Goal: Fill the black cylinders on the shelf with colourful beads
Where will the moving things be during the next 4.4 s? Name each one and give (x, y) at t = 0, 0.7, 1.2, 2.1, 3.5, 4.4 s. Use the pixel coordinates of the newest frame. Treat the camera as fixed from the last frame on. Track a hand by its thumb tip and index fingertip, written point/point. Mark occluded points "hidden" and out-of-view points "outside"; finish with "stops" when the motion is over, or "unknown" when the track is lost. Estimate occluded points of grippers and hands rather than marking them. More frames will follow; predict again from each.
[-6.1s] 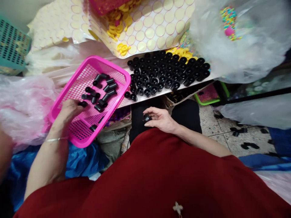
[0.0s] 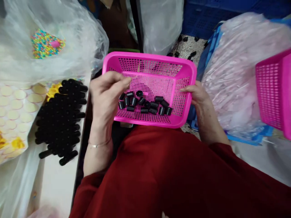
pink plastic basket of black parts: (149, 90) (140, 95) stops
black plastic cylinder: hidden (133, 99) (126, 95) (118, 94) (120, 92) (109, 92)
short black plastic tube: hidden hidden (138, 91) (134, 78) (137, 83) (137, 85)
right hand: (180, 90)/(179, 83) (161, 85)/(159, 74) (139, 96)/(136, 94) (128, 79)/(130, 75) (129, 89)/(131, 79) (131, 84)/(134, 81)

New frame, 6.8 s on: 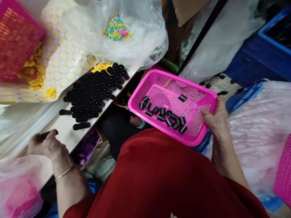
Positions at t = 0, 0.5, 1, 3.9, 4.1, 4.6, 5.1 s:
pink plastic basket of black parts: (173, 107) (170, 106) (180, 102) (189, 109) (178, 108) stops
right hand: (200, 109)/(213, 98) (198, 114)/(206, 109) (210, 113)/(220, 108) (182, 101)/(184, 102) (164, 95)/(167, 94) (123, 102)/(123, 96) (114, 85)/(122, 66)

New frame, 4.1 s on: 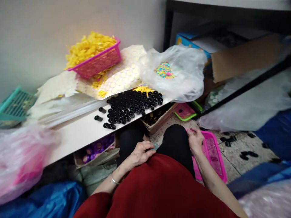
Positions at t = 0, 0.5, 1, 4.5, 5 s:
left hand: (156, 150)/(156, 150) (116, 136)/(112, 135) (132, 128)/(135, 123) (143, 116)/(145, 113) (151, 125)/(153, 122)
right hand: (188, 128)/(190, 128) (152, 120)/(154, 114) (151, 103)/(161, 92) (162, 71)/(165, 73) (164, 72)/(168, 75)

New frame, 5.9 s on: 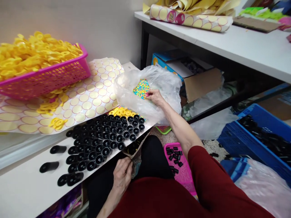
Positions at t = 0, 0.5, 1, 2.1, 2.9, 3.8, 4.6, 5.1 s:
small pink scoop: (148, 95) (148, 116) (145, 125) (145, 95) (148, 115) (147, 116) (152, 100) (160, 89)
right hand: (146, 96)/(146, 97) (146, 119)/(147, 117) (148, 125)/(144, 127) (143, 95)/(143, 96) (146, 117)/(147, 115) (147, 117)/(145, 118) (150, 102)/(149, 102) (157, 91)/(156, 89)

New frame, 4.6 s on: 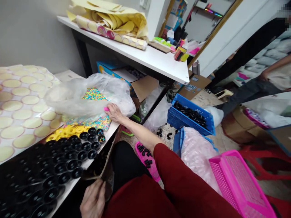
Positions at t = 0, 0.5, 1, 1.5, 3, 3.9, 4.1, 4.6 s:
small pink scoop: (106, 109) (111, 97) (97, 104) (100, 107) (98, 104) (95, 129) (97, 129) (99, 111)
right hand: (105, 111)/(105, 112) (108, 99)/(107, 98) (99, 105)/(98, 105) (98, 112)/(99, 109) (99, 108)/(97, 108) (94, 131)/(93, 132) (99, 129)/(96, 131) (99, 111)/(95, 114)

